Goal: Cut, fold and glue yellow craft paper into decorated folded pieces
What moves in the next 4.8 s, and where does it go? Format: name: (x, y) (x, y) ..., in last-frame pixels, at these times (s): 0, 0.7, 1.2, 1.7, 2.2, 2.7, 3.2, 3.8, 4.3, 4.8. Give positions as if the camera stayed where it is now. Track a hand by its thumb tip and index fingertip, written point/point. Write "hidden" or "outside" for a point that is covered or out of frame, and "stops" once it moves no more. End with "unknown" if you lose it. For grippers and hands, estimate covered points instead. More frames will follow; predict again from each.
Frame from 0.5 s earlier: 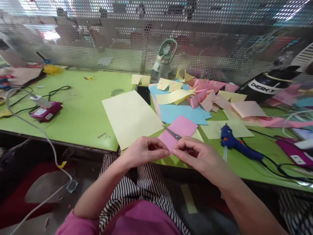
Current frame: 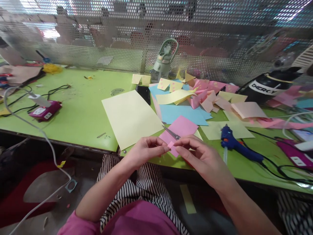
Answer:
tiny pink paper piece: (172, 146) (173, 146) (173, 150) (173, 150) (173, 152) (177, 154) stops
left hand: (172, 147)/(167, 149) (173, 145)/(168, 148) (174, 148)/(170, 149) (174, 154)/(171, 153) (177, 155)/(176, 154) (177, 155)/(176, 158) (181, 160)/(176, 152) (179, 153)/(174, 154) stops
right hand: (176, 145)/(174, 146) (175, 155)/(169, 155) (175, 148)/(175, 148) (173, 149)/(174, 148) (176, 149)/(176, 152) (178, 152)/(177, 154) (179, 150)/(180, 153) (179, 152)/(177, 150) (182, 152)/(180, 151) (180, 154)/(179, 153)

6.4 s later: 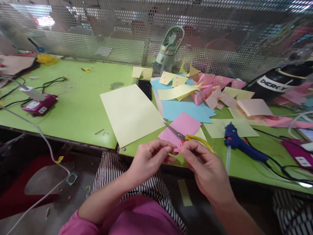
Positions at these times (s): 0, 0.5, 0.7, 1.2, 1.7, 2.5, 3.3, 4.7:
tiny pink paper piece: (177, 150) (176, 151) (175, 151) (170, 142) (173, 147) (175, 149) (173, 151) (175, 154)
left hand: (173, 147)/(174, 148) (178, 156)/(176, 149) (174, 153)/(172, 153) (171, 141)/(167, 145) (176, 143)/(170, 146) (176, 149)/(171, 151) (175, 152)/(173, 155) (174, 156)/(175, 157)
right hand: (182, 147)/(182, 153) (178, 148)/(179, 153) (178, 150)/(180, 156) (185, 139)/(181, 139) (183, 148)/(181, 143) (179, 150)/(178, 147) (178, 154)/(171, 148) (177, 152)/(177, 155)

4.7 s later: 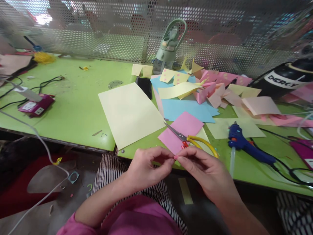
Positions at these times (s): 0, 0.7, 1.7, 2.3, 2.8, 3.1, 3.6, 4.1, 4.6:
scissors with red and yellow handles: (187, 140) (187, 140) (187, 140) (187, 140) (187, 140) (186, 141) (189, 156) (193, 176) (192, 178)
tiny pink paper piece: (176, 157) (177, 159) (172, 156) (171, 156) (171, 154) (169, 151) (166, 147) (167, 146) (169, 150)
left hand: (174, 160)/(176, 160) (176, 163)/(174, 163) (172, 157)/(170, 158) (172, 157)/(169, 158) (174, 156)/(169, 159) (172, 150)/(165, 153) (168, 146)/(162, 149) (169, 144)/(164, 148) (172, 149)/(167, 151)
right hand: (177, 156)/(177, 159) (177, 156)/(178, 160) (173, 155)/(174, 159) (172, 154)/(173, 156) (176, 152)/(174, 150) (198, 151)/(194, 141) unknown

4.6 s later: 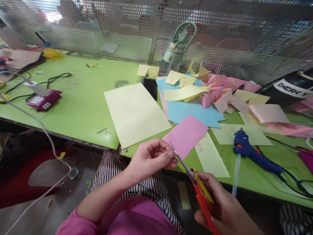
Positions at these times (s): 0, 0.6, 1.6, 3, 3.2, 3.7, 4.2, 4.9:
scissors with red and yellow handles: (196, 183) (211, 173) (212, 177) (197, 173) (197, 173) (202, 176) (197, 173) (198, 174)
tiny pink paper piece: (174, 152) (179, 160) (185, 168) (174, 152) (174, 152) (175, 148) (173, 151) (174, 151)
left hand: (178, 151)/(172, 154) (185, 159)/(177, 162) (187, 166)/(182, 170) (176, 151)/(171, 153) (176, 151)/(171, 154) (176, 147)/(174, 150) (175, 151)/(174, 152) (175, 152)/(172, 152)
right hand: (192, 203)/(190, 178) (191, 183)/(198, 168) (185, 174)/(193, 163) (183, 186)/(197, 167) (183, 187)/(197, 167) (190, 188)/(198, 173) (184, 189)/(198, 169) (186, 186)/(199, 169)

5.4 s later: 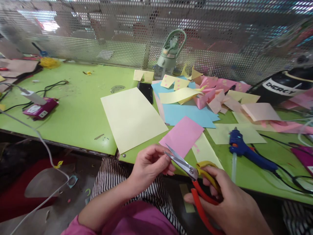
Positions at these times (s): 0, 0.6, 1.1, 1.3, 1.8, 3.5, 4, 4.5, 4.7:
scissors with red and yellow handles: (195, 175) (214, 169) (215, 163) (191, 165) (191, 169) (200, 175) (229, 161) (219, 172) (214, 178)
tiny pink paper piece: (170, 155) (172, 151) (175, 155) (168, 152) (165, 151) (185, 172) (189, 167) (187, 166) (186, 174)
left hand: (172, 154)/(169, 155) (171, 149)/(171, 154) (176, 154)/(173, 158) (169, 151)/(167, 154) (167, 149)/(166, 152) (183, 171)/(178, 171) (192, 173)/(184, 165) (190, 167)/(180, 166) (185, 176)/(183, 175)
right hand: (184, 189)/(197, 169) (196, 183)/(205, 173) (189, 166)/(199, 160) (180, 179)/(191, 159) (181, 183)/(193, 162) (184, 176)/(192, 163) (190, 161)/(196, 158) unknown

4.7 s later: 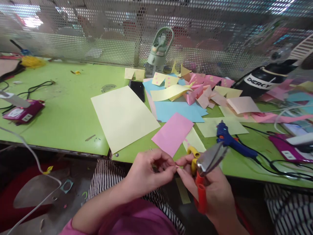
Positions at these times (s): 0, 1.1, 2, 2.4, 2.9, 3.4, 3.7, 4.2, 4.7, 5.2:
scissors with red and yellow handles: (202, 168) (212, 159) (188, 172) (187, 172) (188, 172) (188, 173) (189, 172) (189, 172) (203, 124) (199, 119)
tiny pink paper piece: (177, 167) (179, 161) (167, 154) (166, 154) (167, 155) (167, 155) (167, 155) (166, 154) (166, 147) hidden
left hand: (176, 169)/(174, 169) (179, 161)/(174, 162) (170, 155)/(166, 154) (168, 156)/(163, 154) (169, 156)/(164, 155) (170, 155)/(164, 155) (170, 155)/(164, 155) (169, 154)/(163, 154) (168, 144)/(163, 148) (172, 132)/(171, 134)
right hand: (176, 164)/(183, 160) (178, 159)/(183, 156) (182, 188)/(186, 169) (181, 189)/(187, 170) (186, 190)/(187, 169) (185, 190)/(188, 170) (184, 189)/(189, 170) (184, 187)/(190, 172) (204, 132)/(211, 129) (200, 125)/(205, 123)

